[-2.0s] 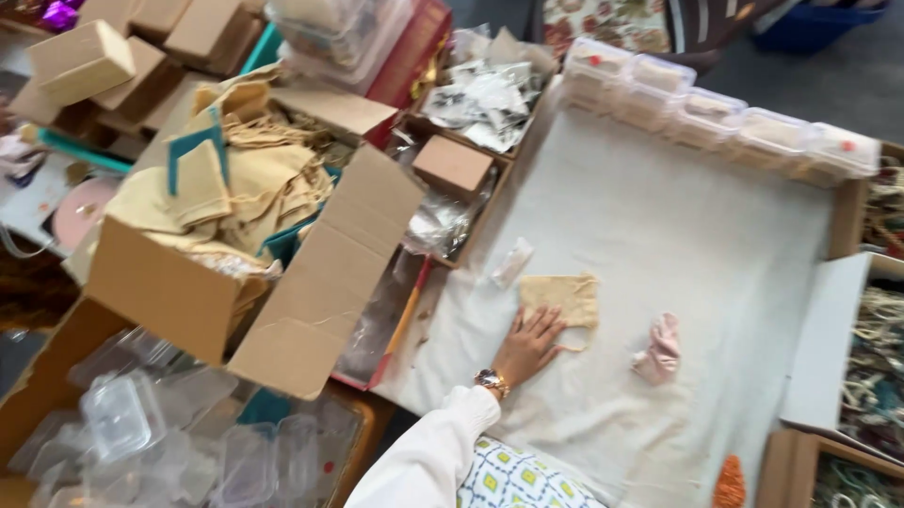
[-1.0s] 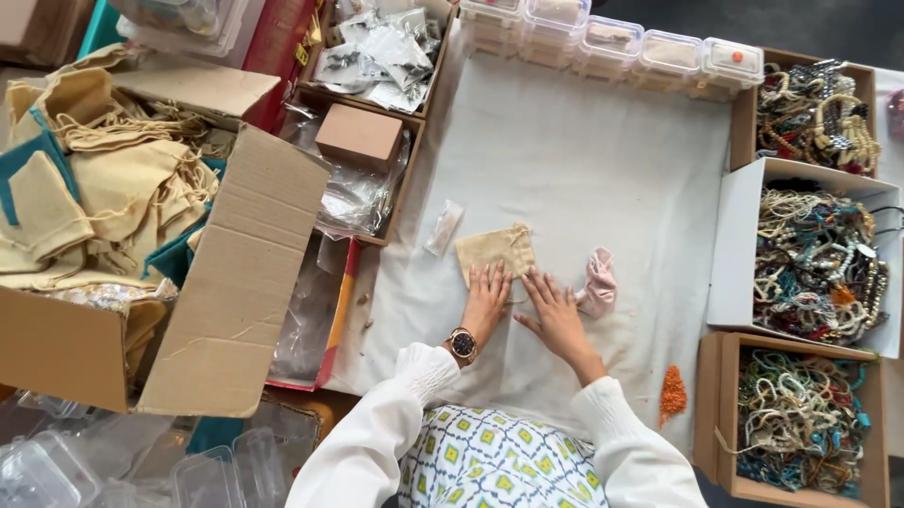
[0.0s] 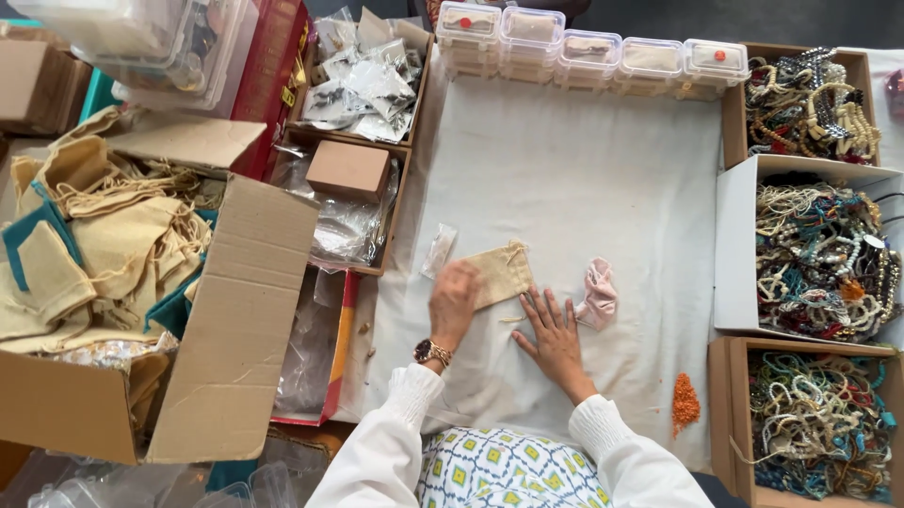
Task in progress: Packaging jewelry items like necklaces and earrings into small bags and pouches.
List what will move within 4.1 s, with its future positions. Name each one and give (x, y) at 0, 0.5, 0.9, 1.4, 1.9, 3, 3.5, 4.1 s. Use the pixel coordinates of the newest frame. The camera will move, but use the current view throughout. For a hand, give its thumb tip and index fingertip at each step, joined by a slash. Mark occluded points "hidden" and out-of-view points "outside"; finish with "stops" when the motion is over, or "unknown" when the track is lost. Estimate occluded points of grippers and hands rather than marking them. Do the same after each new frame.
small clear plastic packet: (439, 250) (439, 250) (439, 250) (449, 244) (501, 269) (523, 320) (554, 319) (553, 321)
left hand: (481, 283)/(475, 272) (444, 262)/(440, 230) (444, 266)/(442, 230) (452, 255)/(434, 229) (497, 277)/(493, 265) (528, 322)/(526, 297) (513, 271)/(511, 256) (529, 290)/(520, 237)
right hand: (513, 334)/(524, 294) (512, 333)/(523, 293) (512, 333)/(523, 293) (513, 334)/(524, 295) (524, 306)/(542, 278) (533, 334)/(533, 319) (563, 321)/(560, 315) (563, 322)/(559, 316)

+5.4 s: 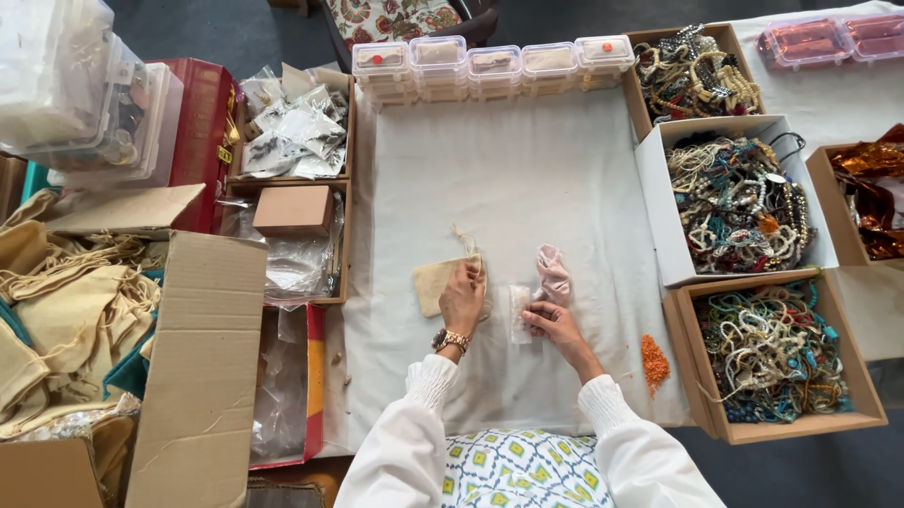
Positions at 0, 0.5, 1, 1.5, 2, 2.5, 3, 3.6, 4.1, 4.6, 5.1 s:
beige drawstring pouch: (446, 286) (458, 288) (467, 291) stops
small clear plastic packet: (520, 313) (516, 319) (514, 318) (517, 323) (513, 316) (509, 315) (508, 312) (510, 314) (510, 308) (507, 299) (504, 289)
left hand: (482, 279)/(475, 273) (490, 302)/(492, 284) (491, 309)/(497, 283) (496, 321)/(504, 286) (496, 311)/(492, 285) (495, 316)/(488, 302) (488, 311)/(484, 306) (495, 315)/(494, 308) (497, 316)/(498, 304) (498, 305)/(496, 295) (501, 302)/(494, 288)
right hand: (527, 312)/(523, 308) (519, 316)/(516, 313) (516, 312)/(512, 310) (514, 310)/(510, 308) (514, 303)/(511, 302) (510, 301)/(507, 299) (509, 303)/(507, 300) (512, 303)/(510, 302) (512, 297)/(510, 295) (511, 301)/(507, 293) (506, 298)/(514, 284)

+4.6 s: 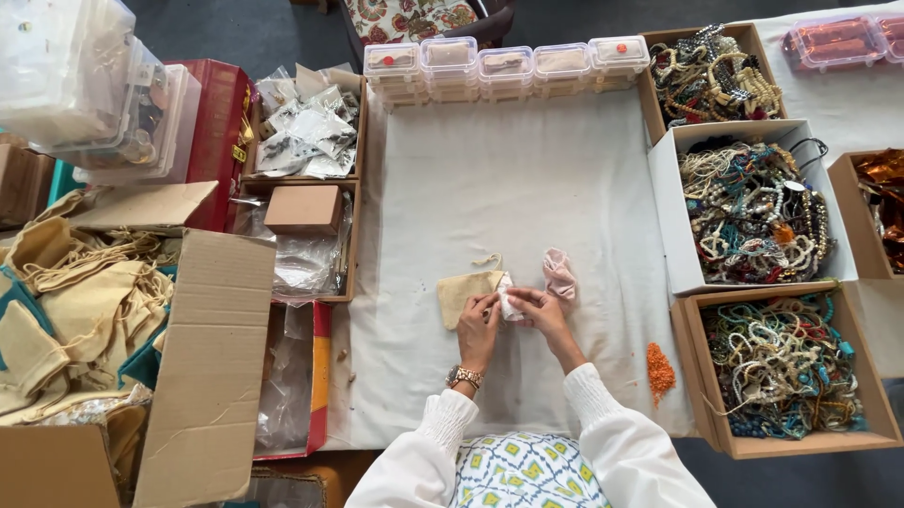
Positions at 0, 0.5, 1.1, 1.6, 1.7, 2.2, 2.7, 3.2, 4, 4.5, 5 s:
beige drawstring pouch: (469, 295) (467, 293) (465, 296) (467, 299) (465, 297) (476, 286) (480, 276) (483, 276) (493, 277) (499, 276) (514, 272)
small clear plastic packet: (508, 298) (507, 288) (502, 285) (504, 287) (502, 285) (513, 280) hidden hidden hidden hidden hidden
left hand: (499, 303)/(497, 294) (502, 301)/(495, 287) (504, 300)/(494, 289) (504, 295)/(494, 289) (506, 295)/(495, 289) (515, 296)/(509, 287) (521, 301)/(522, 287) (524, 304)/(526, 290) (516, 302)/(518, 287) (520, 299)/(517, 288) (515, 287)/(505, 277)
right hand: (513, 300)/(510, 292) (508, 297)/(517, 283) (508, 293)/(511, 288) (516, 291)/(509, 283) (515, 293)/(512, 283) (518, 292)/(530, 285) (523, 293)/(519, 283) (525, 295)/(525, 286) (520, 297)/(531, 293) (519, 296)/(531, 296) (524, 283)/(549, 269)

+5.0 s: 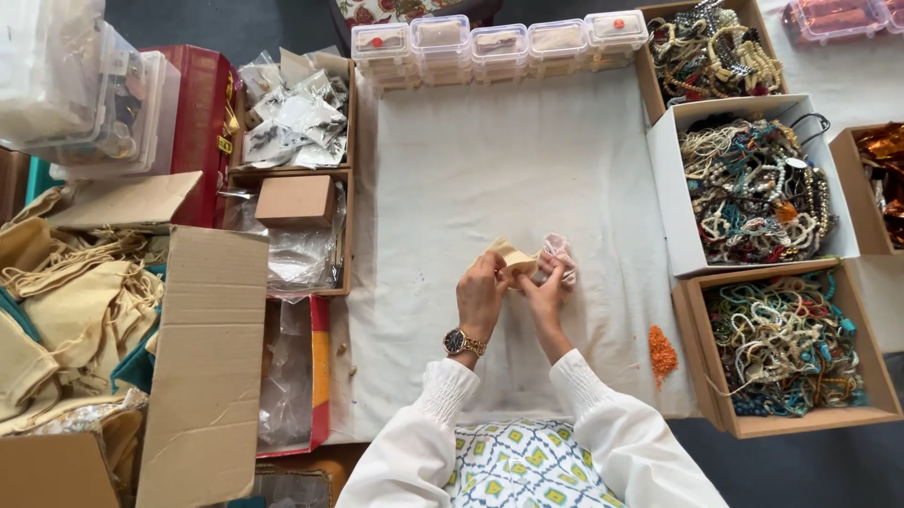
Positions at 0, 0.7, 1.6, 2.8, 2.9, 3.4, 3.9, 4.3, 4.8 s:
beige drawstring pouch: (510, 260) (502, 259) (502, 272) (498, 269) (498, 274) (498, 276) (494, 289) (498, 276) (502, 282)
left hand: (511, 275)/(501, 265) (501, 274)/(494, 269) (499, 293)/(488, 256) (478, 262)/(481, 258) (482, 264)/(484, 261) (480, 263)/(481, 267) (484, 272)/(486, 275) (479, 275)/(480, 273) (491, 285)/(485, 273)
right hand: (520, 270)/(544, 255) (525, 266)/(519, 257) (524, 269)/(502, 256) (497, 288)/(507, 267) (496, 292)/(501, 276) (497, 290)/(502, 281) (493, 303)/(495, 297) (507, 283)/(507, 286) (508, 302)/(505, 290)

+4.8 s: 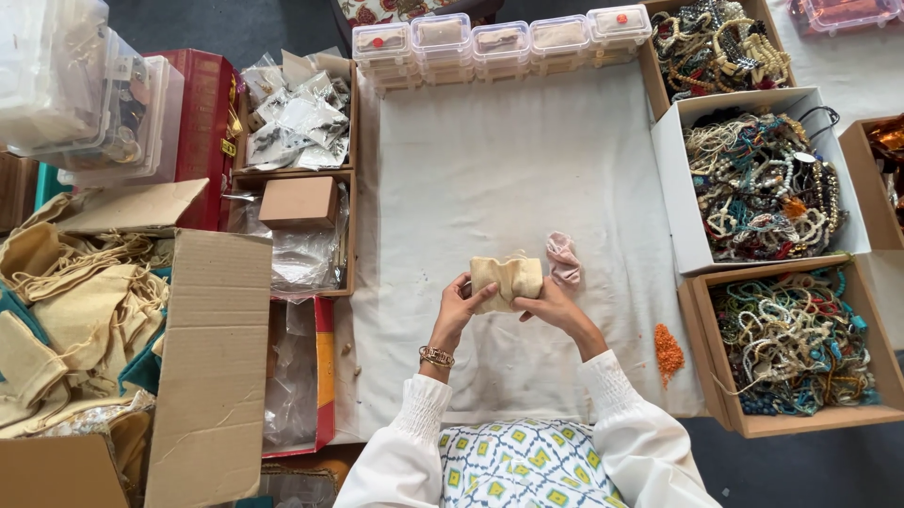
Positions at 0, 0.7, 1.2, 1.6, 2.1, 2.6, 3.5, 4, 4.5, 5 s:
beige drawstring pouch: (506, 282) (503, 273) (532, 254) (527, 249) (499, 276) (509, 280) (511, 283) (513, 287) (510, 284) (514, 276)
left hand: (495, 285)/(488, 273) (472, 276)/(472, 268) (449, 284)/(452, 276) (452, 286)/(456, 278) (454, 276)/(477, 270) (513, 304)/(506, 281) (516, 306)/(511, 286) (515, 308)/(512, 291) (511, 307)/(507, 289) (520, 296)/(511, 280)
right hand: (511, 302)/(509, 290) (513, 277)/(512, 273) (560, 264)/(556, 240) (533, 271)/(530, 258) (514, 281)/(508, 259) (516, 274)/(516, 262) (524, 278)/(524, 264) (526, 276)/(527, 265) (525, 273)/(527, 257) (530, 274)/(533, 258)

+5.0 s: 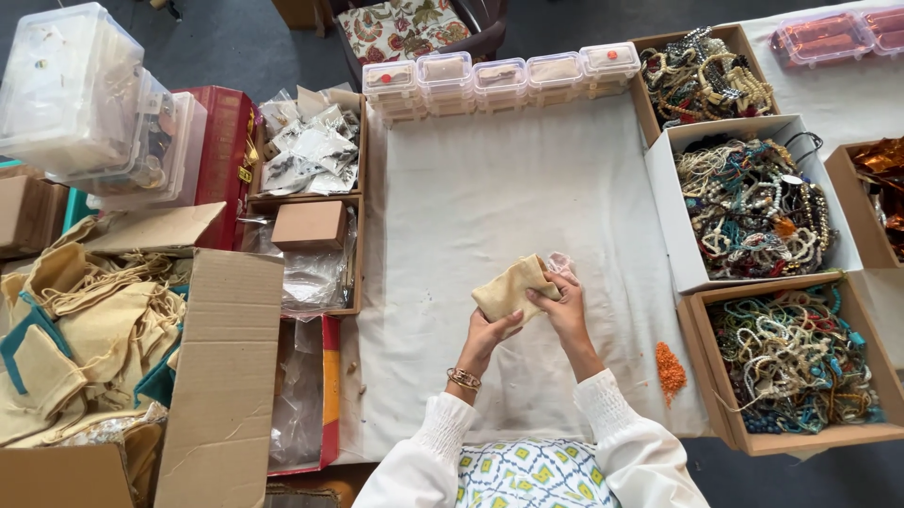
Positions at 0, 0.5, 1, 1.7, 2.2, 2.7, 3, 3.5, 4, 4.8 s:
beige drawstring pouch: (513, 292) (515, 301) (494, 293) (520, 304) (505, 293) (503, 300) (505, 307) (514, 314) (470, 284) (448, 266)
left hand: (519, 311)/(510, 296) (509, 318)/(485, 282) (499, 301)/(494, 293) (505, 317)/(505, 291) (509, 313)/(503, 296) (496, 302)/(496, 291) (495, 302)/(493, 300) (519, 331)/(507, 287) (467, 280)/(461, 283) (461, 269)/(445, 241)
right hand: (528, 289)/(531, 274) (523, 305)/(512, 293) (511, 305)/(510, 288) (537, 296)/(528, 291) (531, 290)/(520, 280) (520, 298)/(518, 283) (524, 296)/(517, 291) (525, 300)/(518, 298) stops

